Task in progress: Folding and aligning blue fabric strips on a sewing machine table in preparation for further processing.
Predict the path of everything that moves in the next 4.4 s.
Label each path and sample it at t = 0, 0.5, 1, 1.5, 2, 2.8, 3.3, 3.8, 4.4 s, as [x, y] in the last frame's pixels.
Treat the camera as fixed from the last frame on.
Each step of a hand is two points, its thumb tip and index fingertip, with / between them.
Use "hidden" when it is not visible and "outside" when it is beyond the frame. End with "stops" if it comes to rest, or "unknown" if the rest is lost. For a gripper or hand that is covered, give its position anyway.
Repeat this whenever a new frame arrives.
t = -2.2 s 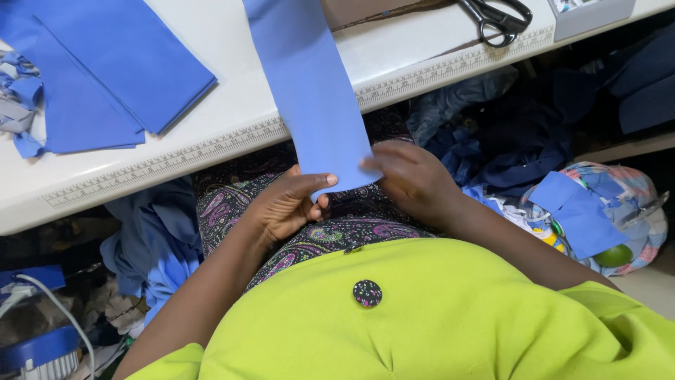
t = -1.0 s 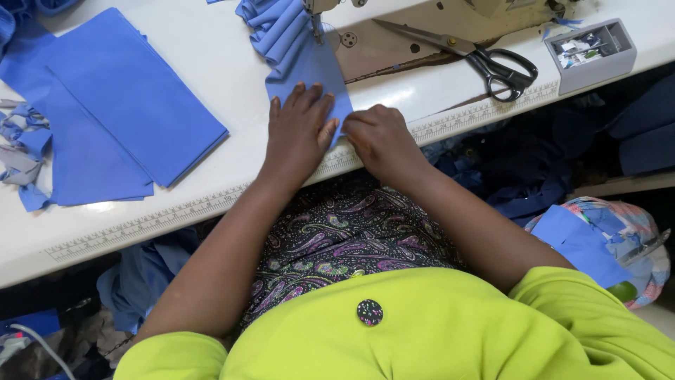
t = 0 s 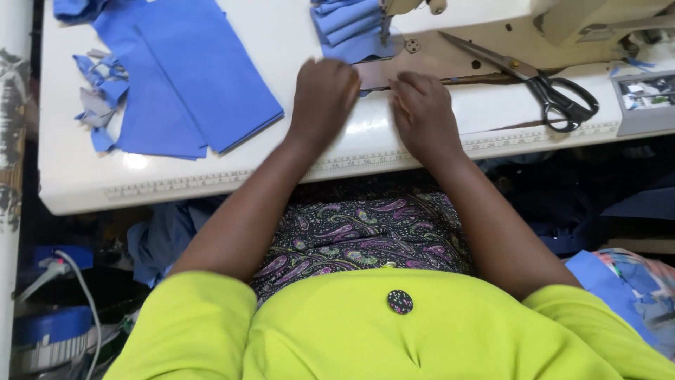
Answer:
blue fabric strip: [209, 69] [209, 69] [210, 68] [356, 185] [364, 189] [361, 165] [363, 164] [363, 164] [381, 197]
left hand: [356, 80]/[350, 85] [253, 128]/[247, 122] [238, 119]/[239, 122] [380, 256]/[387, 254] [355, 176]/[356, 175] [360, 187]/[365, 189] [361, 188]/[366, 191] [363, 189]/[367, 191] [365, 187]/[369, 186]
right hand: [395, 98]/[392, 88] [391, 126]/[390, 118] [389, 127]/[389, 119] [367, 167]/[359, 163] [378, 196]/[360, 159] [370, 202]/[364, 158] [372, 201]/[365, 163] [376, 199]/[366, 168] [391, 186]/[397, 169]

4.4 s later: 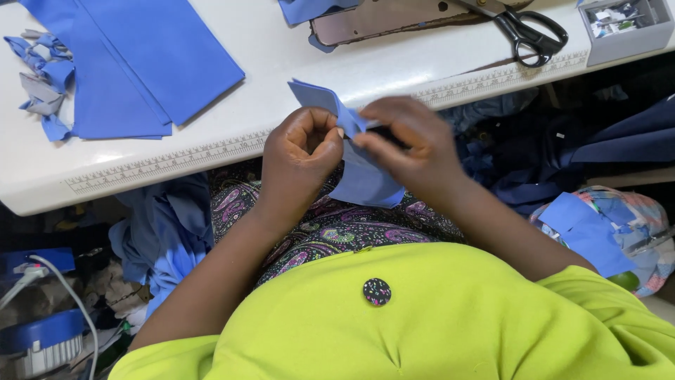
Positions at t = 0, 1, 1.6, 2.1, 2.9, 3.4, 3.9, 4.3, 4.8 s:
blue fabric strip: [356, 153] [361, 163] [349, 128] [302, 69] [341, 119] [345, 116] [348, 113] [349, 110] [348, 107]
left hand: [334, 135]/[339, 133] [334, 145]/[338, 145] [363, 36]/[346, 53] unknown
right hand: [361, 131]/[364, 112] [375, 120]/[369, 119] [382, 82]/[387, 66] [360, 130]/[359, 85] [384, 189]/[367, 169] [373, 177]/[361, 172] [373, 169]/[365, 170] [376, 161]/[367, 162] [375, 156]/[364, 157]

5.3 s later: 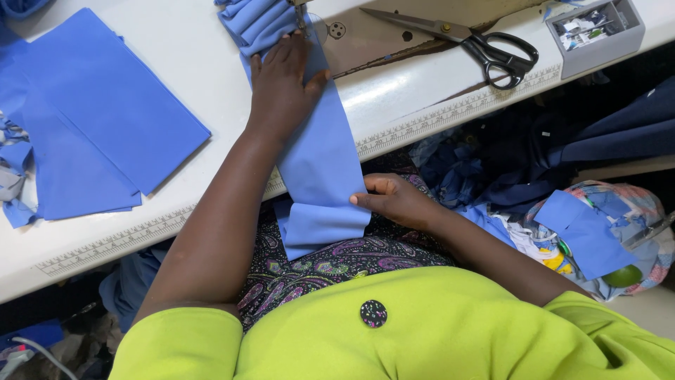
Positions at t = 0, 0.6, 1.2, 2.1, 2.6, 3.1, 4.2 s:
blue fabric strip: [316, 153] [313, 115] [309, 135] [323, 290] [324, 213] [305, 112] [264, 13]
left hand: [320, 72]/[303, 35] outside [239, 50]/[240, 41] [383, 334]/[359, 312] [388, 319]/[375, 314] [348, 168]/[347, 143] [303, 65]/[299, 40]
right hand: [353, 199]/[344, 197] [352, 182]/[355, 190] [352, 201]/[346, 197] [379, 320]/[368, 308] [389, 291]/[383, 285] [375, 241]/[375, 238] [332, 93]/[321, 92]

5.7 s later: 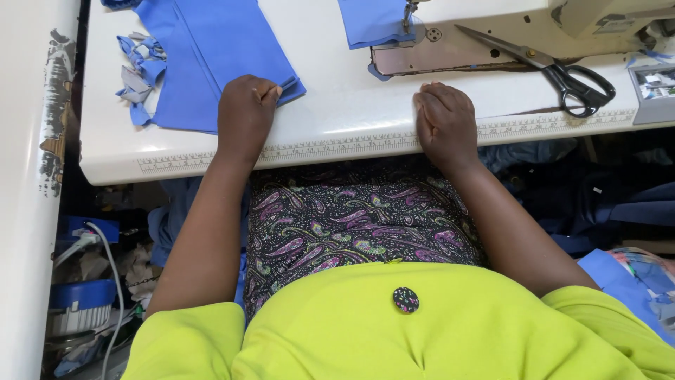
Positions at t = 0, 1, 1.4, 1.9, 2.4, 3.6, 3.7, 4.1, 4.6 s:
blue fabric strip: [237, 44] [393, 185] [403, 176] [410, 161] [412, 180] [360, 74] [361, 73] [352, 92] [389, 129]
left hand: [278, 89]/[279, 99] [411, 141]/[402, 142] [405, 131]/[410, 138] [399, 133]/[400, 134] [405, 142]/[408, 144] unknown
right hand: [419, 104]/[417, 98] [407, 156]/[398, 113] [399, 157]/[405, 121] [438, 133]/[445, 116] [426, 141]/[421, 136] [421, 161]/[425, 130] [429, 138]/[440, 101] [421, 178]/[419, 143] [428, 197]/[421, 178]

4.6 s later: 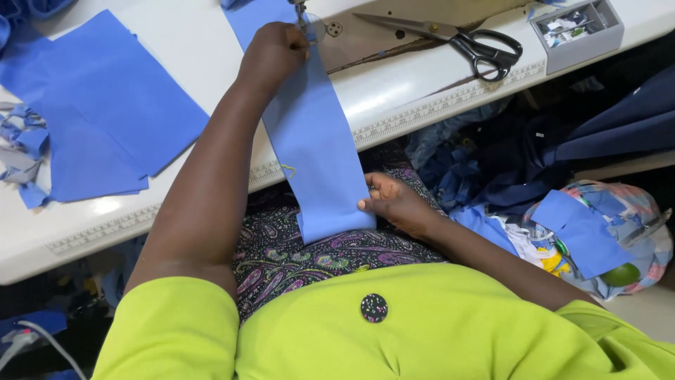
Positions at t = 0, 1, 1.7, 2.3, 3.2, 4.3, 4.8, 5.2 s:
blue fabric strip: [314, 137] [316, 144] [313, 127] [308, 110] [320, 149] [297, 116] [286, 73] [276, 32]
left hand: [299, 57]/[301, 59] [323, 72]/[309, 48] [293, 46]/[295, 21] outside [268, 152]/[262, 139] [338, 187]/[333, 161] [333, 136]/[328, 110] [313, 81]/[305, 56]
right hand: [358, 206]/[350, 186] [347, 186]/[338, 188] [347, 172]/[340, 177] [342, 161]/[338, 170] [357, 214]/[353, 174] [371, 228]/[358, 225] [352, 159]/[345, 158] [336, 108]/[327, 105]

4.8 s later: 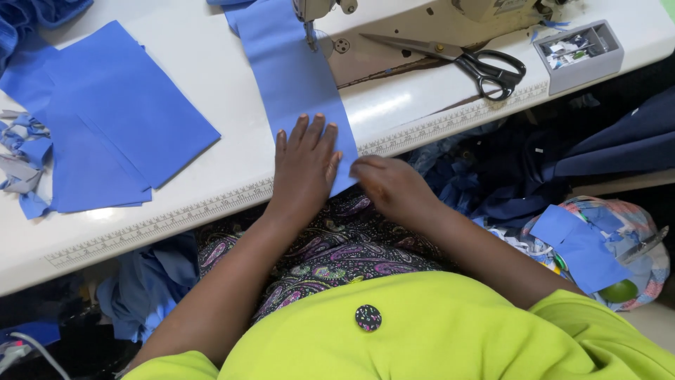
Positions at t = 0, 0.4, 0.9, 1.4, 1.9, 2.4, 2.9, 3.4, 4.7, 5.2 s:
blue fabric strip: [295, 90] [286, 49] [282, 27] [275, 54] stops
blue fabric strip: [135, 102] [135, 102] [135, 102] [135, 102] [128, 102] [126, 103] [129, 109] [117, 104] [313, 192] [322, 196]
left hand: [340, 153]/[335, 127] [320, 97]/[313, 73] [292, 33]/[282, 11] [248, 129]/[252, 121] [164, 147]/[164, 146] [192, 135]/[189, 142] [189, 147]/[186, 141] [167, 143]/[166, 156] [302, 196]/[300, 196] [302, 200]/[308, 200]
right hand: [359, 177]/[351, 175] [343, 124]/[335, 122] [334, 79]/[312, 67] [329, 126]/[321, 115] [332, 137]/[327, 128] [333, 141]/[324, 130] [334, 140]/[325, 131] [334, 141]/[325, 129] [315, 211]/[301, 179] [321, 205]/[315, 190]

